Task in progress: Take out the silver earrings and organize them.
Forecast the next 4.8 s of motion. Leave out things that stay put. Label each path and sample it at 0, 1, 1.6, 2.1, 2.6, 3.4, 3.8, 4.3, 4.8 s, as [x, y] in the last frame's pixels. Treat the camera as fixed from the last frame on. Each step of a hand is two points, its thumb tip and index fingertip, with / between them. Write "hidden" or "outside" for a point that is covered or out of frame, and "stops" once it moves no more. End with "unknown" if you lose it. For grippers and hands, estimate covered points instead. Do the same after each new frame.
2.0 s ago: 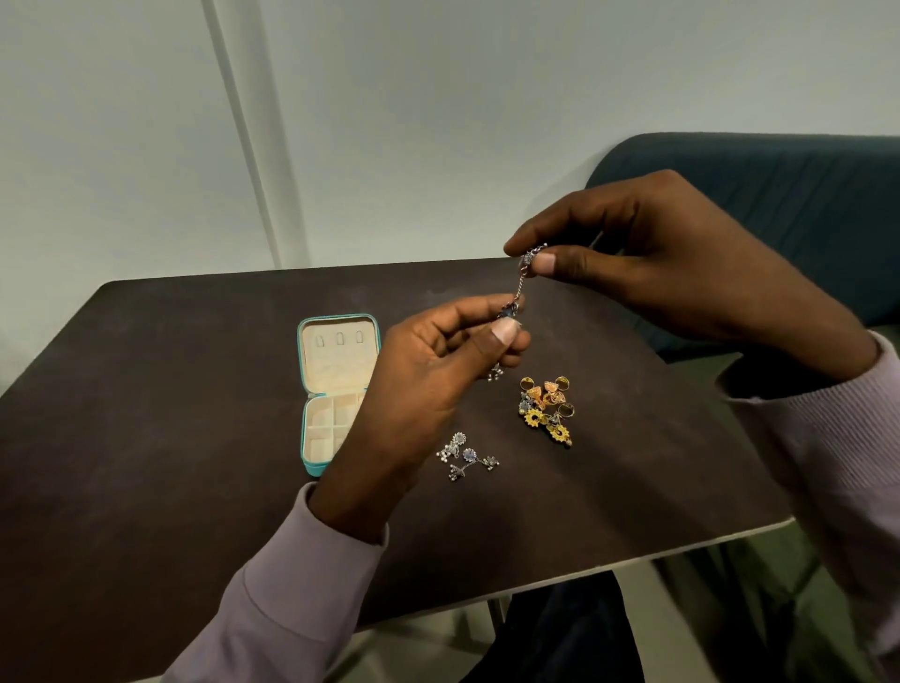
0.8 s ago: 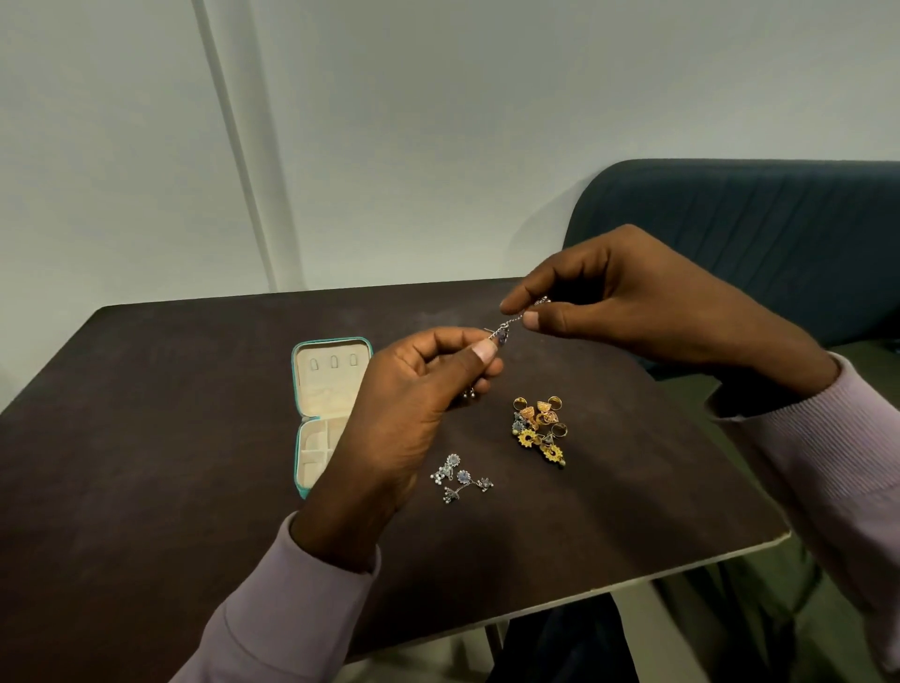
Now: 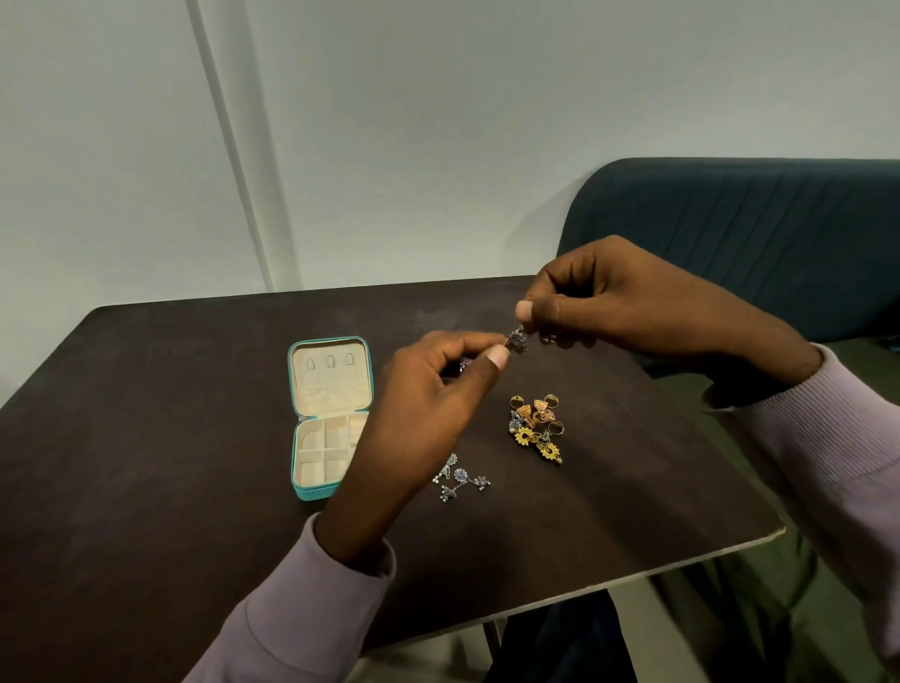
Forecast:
silver chain earring: [515, 341] [504, 361] [494, 369] [496, 380] [492, 435] [471, 519] stops
left hand: [503, 348]/[518, 331] [498, 359]/[502, 345] [482, 358]/[485, 344] [485, 376]/[495, 370] [489, 432]/[485, 433] [459, 514]/[463, 494] [451, 530]/[454, 511] [449, 507]/[447, 494] [461, 482]/[458, 469]
right hand: [513, 307]/[524, 332] [505, 340]/[501, 358] [508, 370]/[498, 368] [510, 377]/[503, 381] [496, 422]/[495, 430] [484, 512]/[480, 512] [494, 506]/[487, 508] [489, 482]/[487, 482] [481, 472]/[487, 479]

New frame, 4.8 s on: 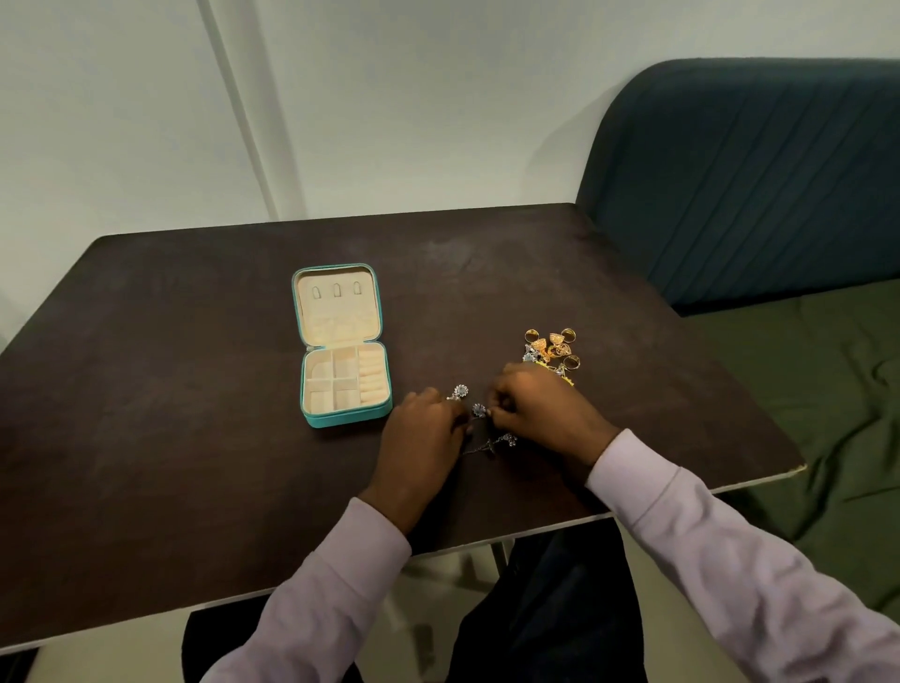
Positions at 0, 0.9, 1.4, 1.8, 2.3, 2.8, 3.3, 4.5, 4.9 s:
silver chain earring: [478, 411] [488, 301] [490, 296] [481, 288] [486, 296] [493, 426] [493, 476] [494, 466] [494, 466]
left hand: [472, 413]/[469, 401] [490, 325]/[493, 299] [480, 304]/[495, 301] [470, 303]/[481, 284] [471, 301]/[483, 296] [477, 417]/[483, 420] [485, 470]/[486, 460] [457, 426]/[452, 422] [433, 359]/[429, 360]
right hand: [492, 404]/[498, 411] [499, 278]/[492, 289] [498, 293]/[491, 291] [494, 288]/[488, 290] [505, 302]/[484, 295] [499, 409]/[499, 419] [501, 461]/[497, 466] [509, 423]/[515, 421] [476, 380]/[444, 373]

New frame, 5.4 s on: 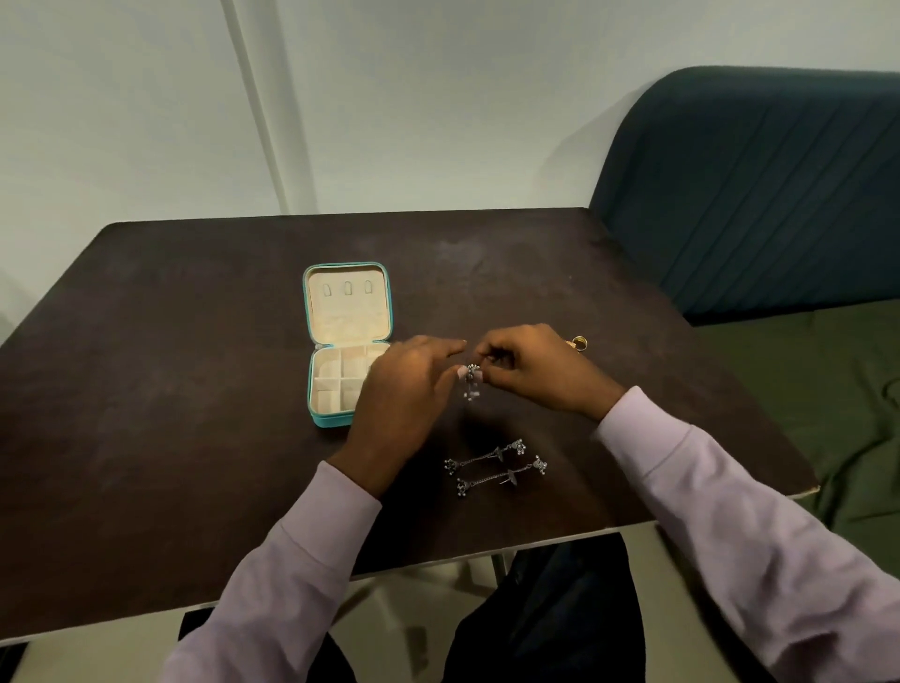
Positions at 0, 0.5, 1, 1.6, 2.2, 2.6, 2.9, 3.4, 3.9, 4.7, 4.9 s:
silver chain earring: [471, 377] [482, 321] [483, 309] [486, 240] [502, 251] [522, 256] [521, 224] [500, 262] [491, 302] [479, 419] [476, 415]
left hand: [462, 361]/[462, 337] [483, 337]/[486, 323] [496, 268]/[510, 262] [463, 231]/[464, 240] [489, 257]/[504, 242] [495, 258]/[495, 280] [499, 258]/[517, 281] [481, 273]/[501, 297] [476, 316]/[494, 325] [472, 413]/[475, 415] [469, 412]/[473, 415]
right hand: [479, 371]/[475, 370] [488, 317]/[480, 308] [501, 283]/[481, 301] [513, 254]/[490, 257] [524, 251]/[510, 242] [524, 252]/[499, 237] [520, 259]/[503, 228] [517, 283]/[499, 276] [502, 304]/[495, 312] [491, 408]/[485, 410] [487, 406]/[482, 408]

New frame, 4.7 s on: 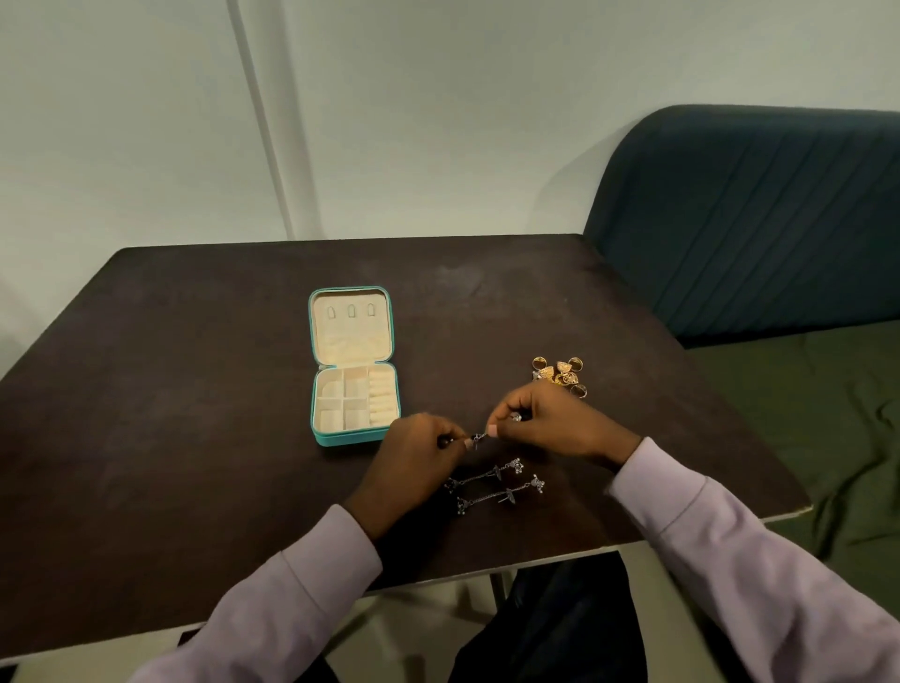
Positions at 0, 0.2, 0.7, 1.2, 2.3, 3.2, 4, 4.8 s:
silver chain earring: [478, 438] [475, 434] [473, 430] [471, 437] [477, 450] [467, 444] [474, 453] [463, 448]
left hand: [471, 433]/[475, 435] [468, 432]/[472, 435] [470, 426]/[469, 418] [464, 430]/[467, 413] [467, 441]/[463, 427] [470, 439]/[466, 430] [459, 453]/[450, 439] [458, 452]/[451, 443]
right hand: [490, 428]/[484, 430] [486, 426]/[481, 427] [486, 425]/[480, 426] [490, 433]/[485, 434] [492, 430]/[499, 430] [475, 442]/[479, 438] [498, 440]/[497, 426] [470, 442]/[470, 440]

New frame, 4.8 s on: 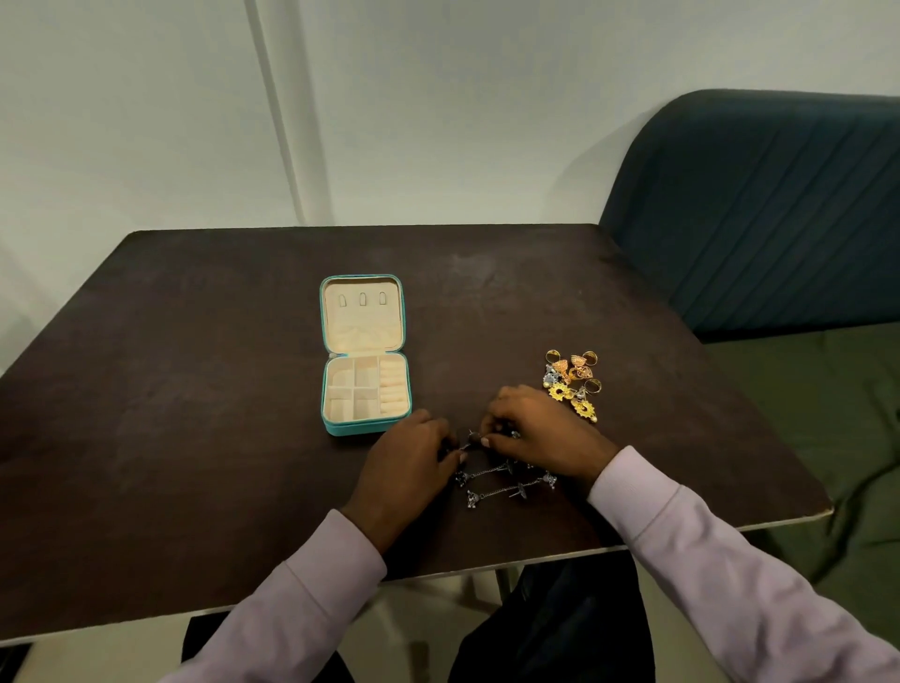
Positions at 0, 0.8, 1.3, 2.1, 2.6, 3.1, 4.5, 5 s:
silver chain earring: [512, 489] [512, 489] [512, 489] [519, 491] [515, 502] [512, 548] [461, 408] [447, 333]
left hand: [469, 445]/[462, 435] [465, 445]/[461, 435] [467, 438]/[464, 422] [523, 487]/[520, 470] [507, 515]/[507, 508] [489, 572]/[489, 550] [446, 409]/[451, 429] [452, 375]/[460, 355]
right hand: [481, 435]/[482, 433] [510, 435]/[508, 430] [503, 429]/[499, 414] [533, 501]/[522, 480] [531, 501]/[524, 495] [530, 566]/[526, 535] [465, 401]/[469, 402] [442, 301]/[428, 295]

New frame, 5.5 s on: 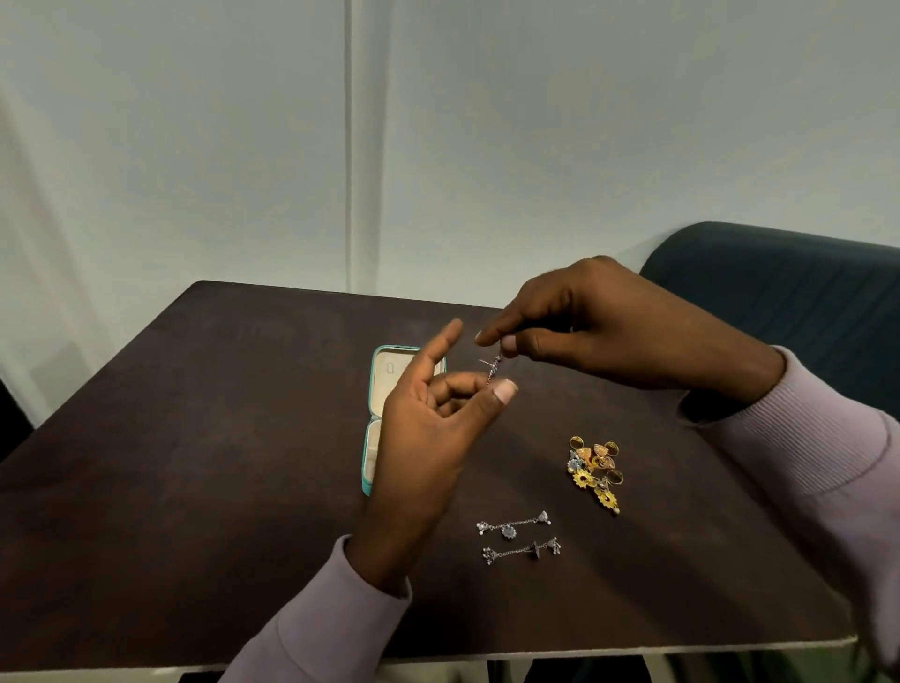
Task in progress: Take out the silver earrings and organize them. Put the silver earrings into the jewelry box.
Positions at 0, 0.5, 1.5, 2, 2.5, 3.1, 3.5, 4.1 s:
silver chain earring: [494, 368] [495, 362] [442, 362] [418, 376] [396, 377] [389, 368] stops
left hand: [512, 383]/[465, 317] [488, 372]/[493, 357] [434, 366]/[443, 374] [366, 358]/[360, 340] [383, 373]/[376, 331] [392, 364]/[381, 339] [382, 357]/[381, 339] [380, 362]/[383, 340]
right hand: [499, 340]/[469, 332] [485, 340]/[465, 335] [446, 358]/[445, 364] [426, 355]/[430, 368] [402, 359]/[405, 366] [391, 352]/[395, 358] [393, 350]/[400, 353] [397, 357]/[402, 361]

